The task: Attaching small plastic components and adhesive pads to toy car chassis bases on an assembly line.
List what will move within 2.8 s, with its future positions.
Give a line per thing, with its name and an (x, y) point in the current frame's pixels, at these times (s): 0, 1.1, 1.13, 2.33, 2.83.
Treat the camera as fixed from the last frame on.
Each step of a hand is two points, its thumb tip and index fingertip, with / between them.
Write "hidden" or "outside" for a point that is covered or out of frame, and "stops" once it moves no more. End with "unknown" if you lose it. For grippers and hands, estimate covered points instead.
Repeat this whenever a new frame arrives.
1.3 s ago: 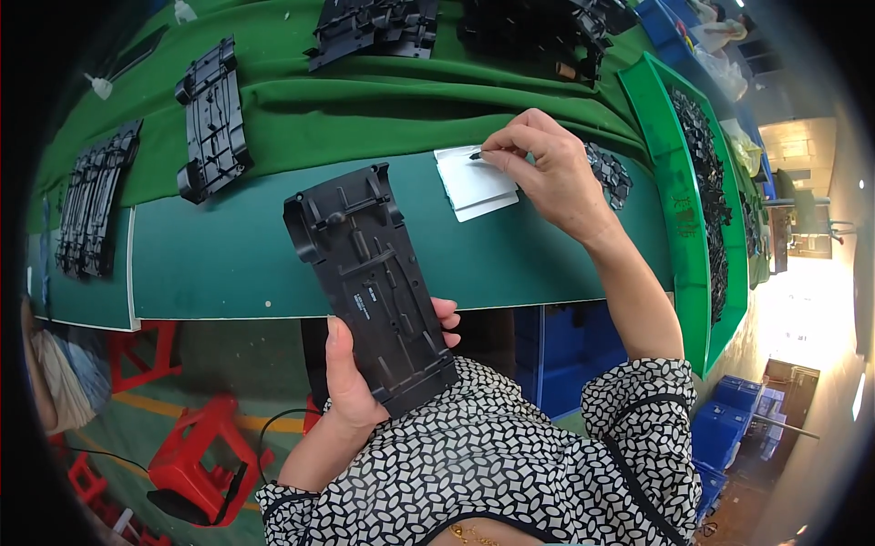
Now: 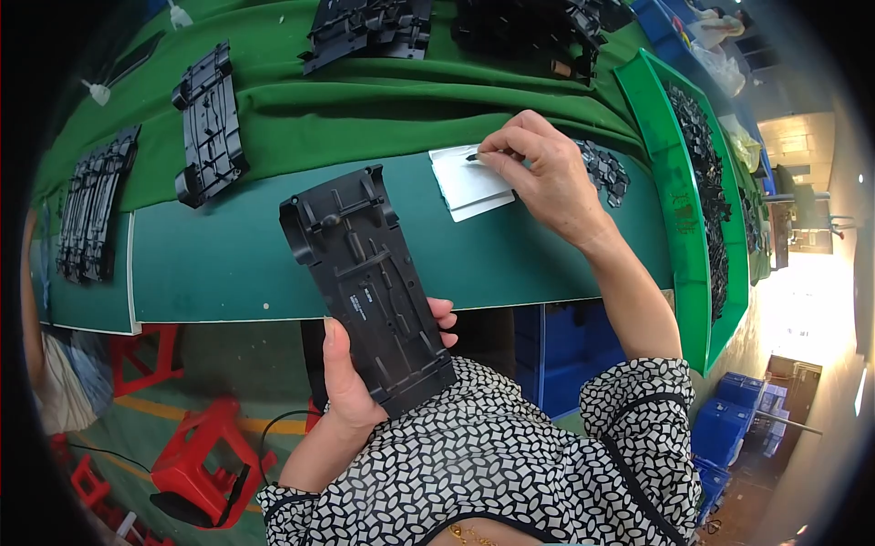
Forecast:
black toy car chassis base: (369, 287) (353, 257) (348, 262) (324, 318) (335, 342)
small black plastic component: (473, 157) (486, 322) (474, 333) (450, 363) (446, 361)
left hand: (312, 315)/(420, 288) (286, 284)/(400, 246) (282, 283)/(398, 244) (244, 392)/(394, 291) (259, 432)/(374, 292)
right hand: (491, 160)/(490, 153) (513, 314)/(511, 304) (506, 331)/(500, 322) (486, 377)/(473, 371) (482, 378)/(472, 373)

